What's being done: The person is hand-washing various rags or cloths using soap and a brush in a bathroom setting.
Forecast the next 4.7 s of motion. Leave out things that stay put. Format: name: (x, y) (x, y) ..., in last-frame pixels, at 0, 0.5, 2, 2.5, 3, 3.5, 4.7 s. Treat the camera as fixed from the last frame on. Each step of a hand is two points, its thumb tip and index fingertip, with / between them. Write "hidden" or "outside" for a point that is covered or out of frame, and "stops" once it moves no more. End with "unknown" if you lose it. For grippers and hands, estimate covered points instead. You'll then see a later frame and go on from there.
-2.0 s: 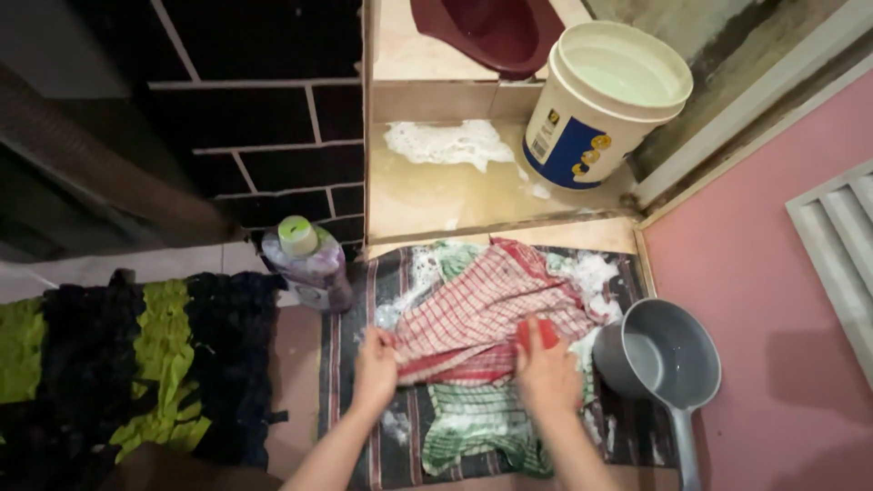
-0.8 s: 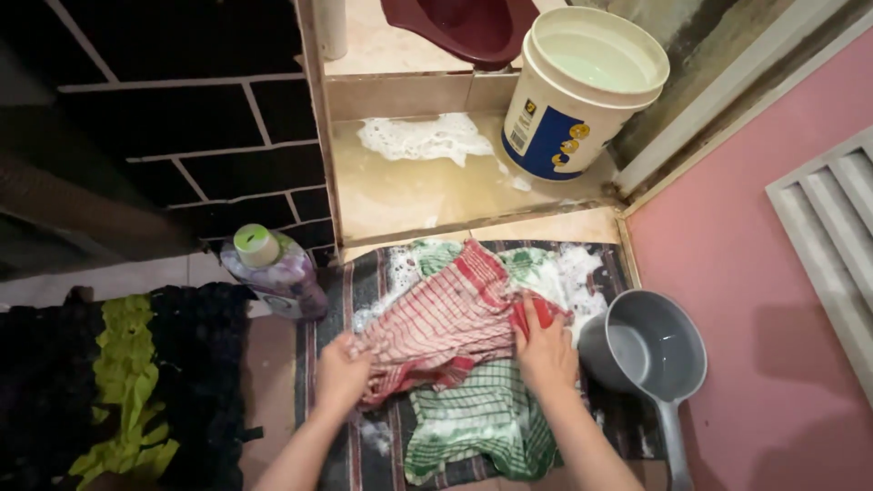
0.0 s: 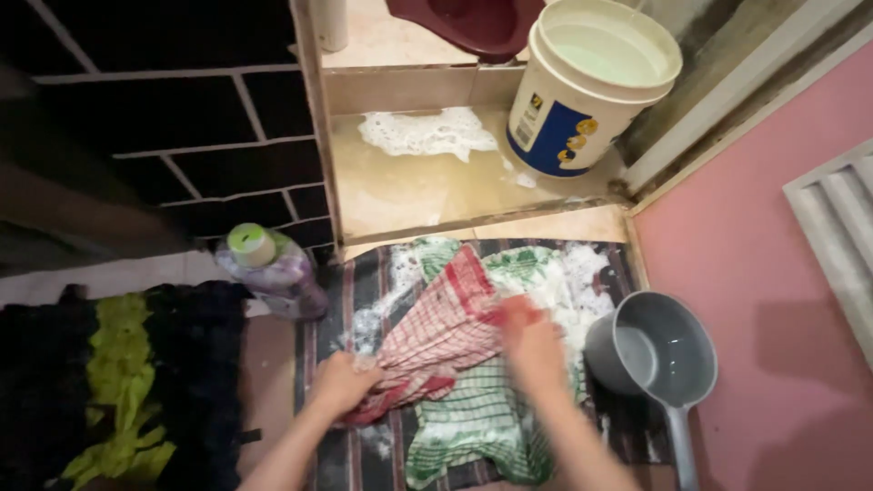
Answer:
red and white checked cloth: (434, 334) (447, 335) (468, 314) (467, 318) (433, 347) (434, 334) (450, 322)
red scrub brush: (513, 318) (541, 309) (423, 316) (409, 338) (446, 303) (497, 280) (447, 361)
left hand: (380, 374)/(363, 376) (394, 382)/(375, 375) (397, 386)/(383, 377) (398, 383)/(384, 377) (397, 389)/(383, 384) (395, 382)/(388, 384) (395, 383)/(378, 384)
right hand: (495, 319)/(506, 315) (508, 321)/(520, 293) (420, 331)/(433, 312) (429, 331)/(435, 317) (448, 309)/(456, 292) (480, 291)/(489, 266) (451, 361)/(458, 344)

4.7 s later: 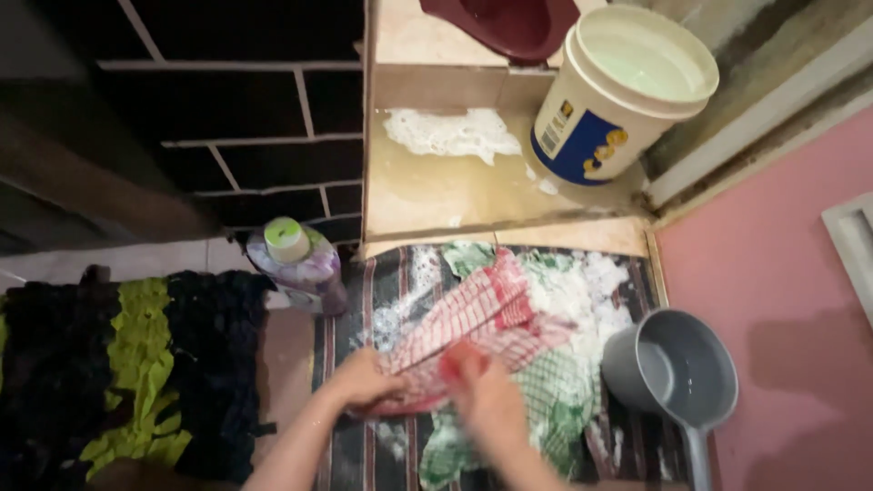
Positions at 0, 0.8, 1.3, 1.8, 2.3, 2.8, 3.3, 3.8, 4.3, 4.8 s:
red and white checked cloth: (464, 325) (472, 326) (467, 322) (438, 345) (452, 344) (472, 340) (567, 336) (523, 358) (542, 347) (545, 318)
red scrub brush: (462, 364) (440, 357) (438, 351) (473, 320) (515, 303) (602, 447) (621, 448) (641, 449) stops
left hand: (406, 382)/(387, 382) (411, 385)/(404, 379) (401, 386)/(407, 376) (402, 385)/(407, 380) (402, 391)/(406, 383) (443, 371)/(424, 390) (553, 362)/(537, 355) (506, 380)/(506, 319) (538, 358)/(539, 329) (543, 323)/(542, 294)
right hand: (466, 365)/(473, 347) (456, 360)/(466, 339) (457, 354)/(462, 331) (469, 329)/(475, 314) (500, 316)/(512, 295) (571, 446)/(598, 393) (602, 320)/(590, 318) (502, 384)/(524, 316) (552, 356)/(547, 328) (552, 318)/(551, 306)

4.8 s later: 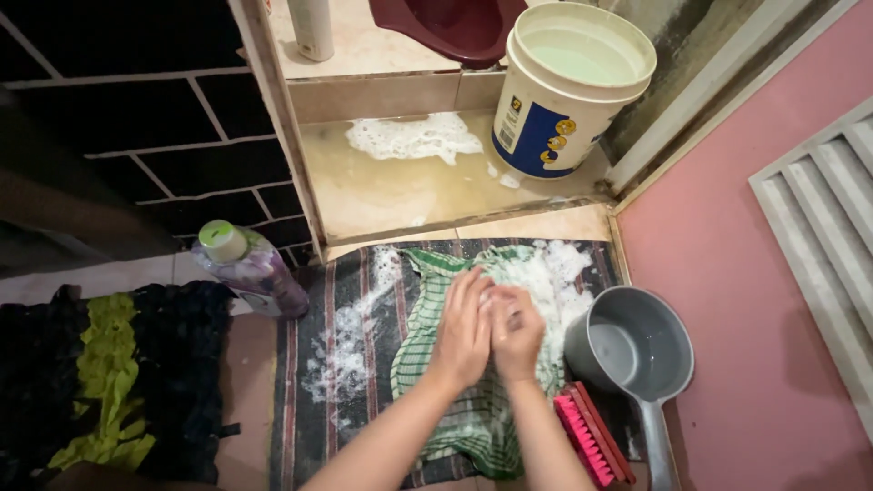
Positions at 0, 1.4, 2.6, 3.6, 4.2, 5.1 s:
red and white checked cloth: (488, 303) (477, 294) (491, 329) (499, 280) (489, 305) (492, 305)
gray plastic water dipper: (633, 344) (633, 344) (623, 300) (594, 267) (579, 272) (568, 265)
left hand: (485, 307)/(485, 280) (489, 308)/(471, 288) (518, 346)/(524, 302) (523, 282)/(519, 270) (509, 309)/(501, 298) (513, 317)/(504, 307)
right hand: (495, 302)/(496, 291) (471, 295)/(478, 286) (631, 350)/(658, 361) (603, 317)/(632, 331) (588, 320)/(615, 327) (573, 321)/(602, 333)

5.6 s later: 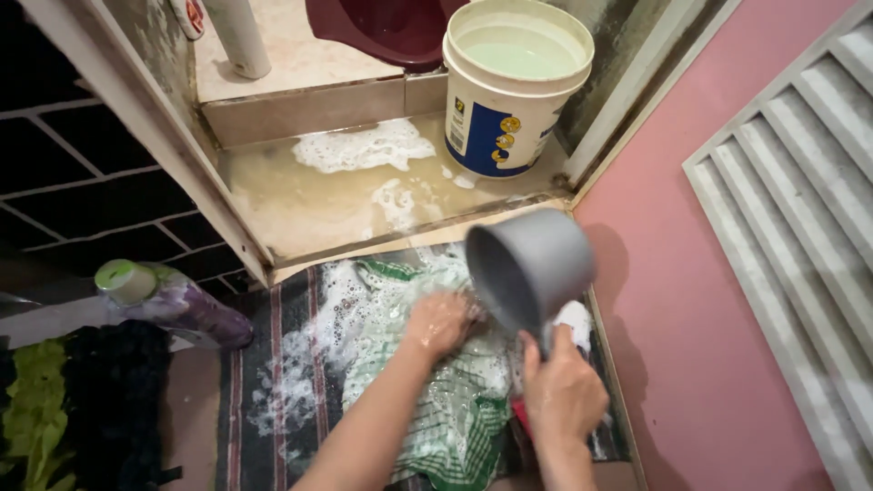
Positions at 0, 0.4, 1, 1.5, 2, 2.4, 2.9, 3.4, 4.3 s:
red and white checked cloth: (464, 314) (449, 305) (452, 244) (430, 306) (430, 315) (424, 305) (427, 214) (426, 272) (396, 329)
red scrub brush: (521, 413) (521, 413) (521, 413) (521, 413) (521, 413) (521, 413) (521, 413) (521, 413) (503, 412)
gray plastic water dipper: (528, 267) (585, 352) stops
left hand: (473, 311)/(464, 308) (439, 273)/(434, 267) (392, 172)/(457, 176) (420, 329)/(418, 293) (422, 331)/(419, 306) (408, 247)/(409, 245) (380, 131)/(389, 117) (352, 228)/(345, 228) (329, 360)/(332, 350)
right hand: (528, 339)/(558, 341) (608, 397)/(606, 421) (496, 323)/(543, 278) (424, 314)/(437, 286) (430, 306)/(435, 305) (439, 299)/(445, 267) (541, 166)/(538, 147) (504, 264)/(497, 255) (497, 423)/(511, 372)

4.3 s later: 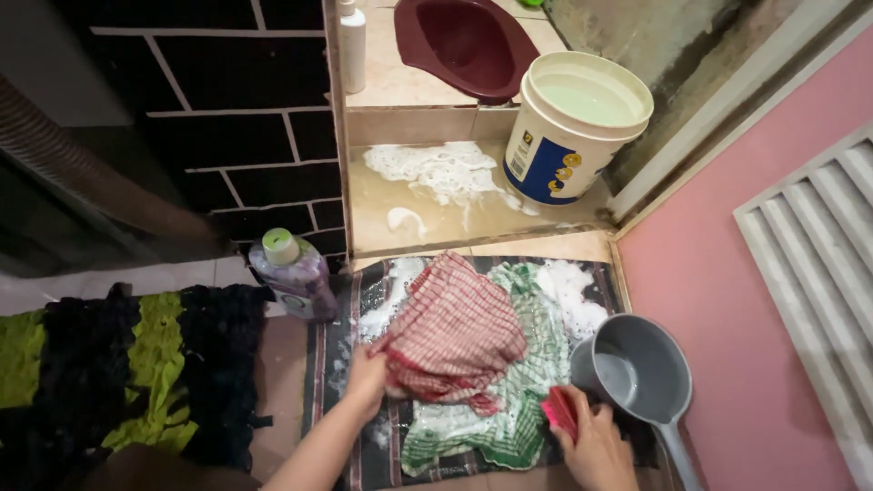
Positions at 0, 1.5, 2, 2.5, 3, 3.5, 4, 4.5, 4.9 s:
red and white checked cloth: (453, 331) (447, 333) (453, 314) (430, 324) (422, 337) (434, 339) (433, 343) (432, 343) (462, 291)
red scrub brush: (561, 413) (479, 319) (427, 343) (435, 325) (484, 299) (504, 295) (507, 303) (498, 336) (597, 292)
left hand: (391, 352)/(392, 343) (409, 383)/(400, 369) (401, 364)/(395, 361) (380, 347)/(390, 359) (383, 370)/(377, 371) (371, 364)/(375, 359) (367, 348)/(375, 349) (405, 363)/(362, 346) (409, 307)/(366, 277)
right hand: (549, 425)/(565, 380) (460, 338)/(466, 317) (441, 335)/(446, 315) (435, 329)/(441, 312) (468, 306)/(472, 297) (482, 311)/(490, 287) (499, 314)/(514, 288) (489, 329)/(510, 307) (590, 272)/(601, 270)

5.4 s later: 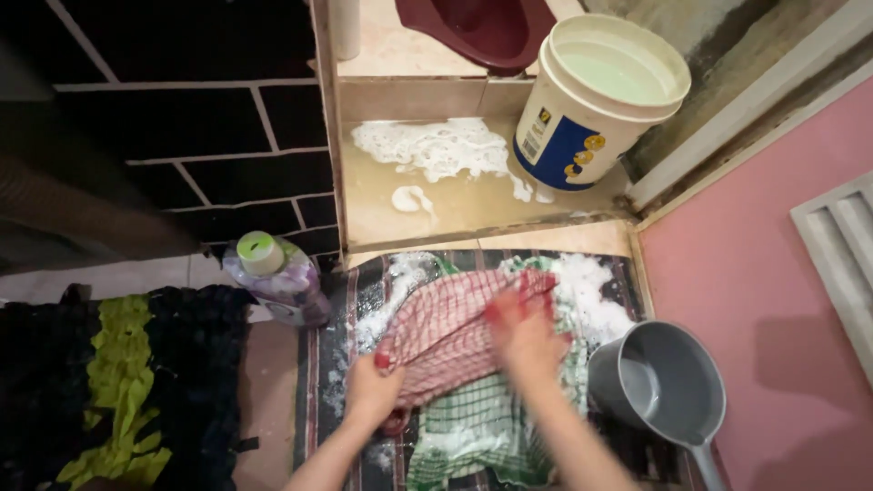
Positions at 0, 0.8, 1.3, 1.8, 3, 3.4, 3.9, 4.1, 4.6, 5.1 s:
red and white checked cloth: (454, 327) (458, 325) (449, 332) (457, 334) (489, 328) (500, 332) (492, 340) (469, 348) (453, 348) (443, 352)
red scrub brush: (507, 314) (455, 347) (513, 335) (535, 312) (422, 329) (422, 323) (433, 350) (549, 294) (535, 295) (508, 323)
green and white checked cloth: (484, 409) (532, 383) (513, 392) (524, 387) stops
left hand: (402, 371)/(392, 370) (390, 370)/(390, 355) (398, 370)/(395, 375) (397, 372)/(394, 372) (387, 369)/(383, 355) (394, 358)/(378, 347) (408, 374)/(396, 371) (404, 364)/(388, 367) (395, 349)/(379, 356) (392, 356)/(377, 359)
right hand: (488, 326)/(506, 306) (462, 342)/(468, 343) (494, 344)/(511, 325) (516, 317)/(531, 301) (434, 325)/(439, 304) (432, 317)/(441, 301) (443, 336)/(452, 315) (527, 303)/(546, 280) (512, 304)/(532, 286) (489, 334)/(499, 322)

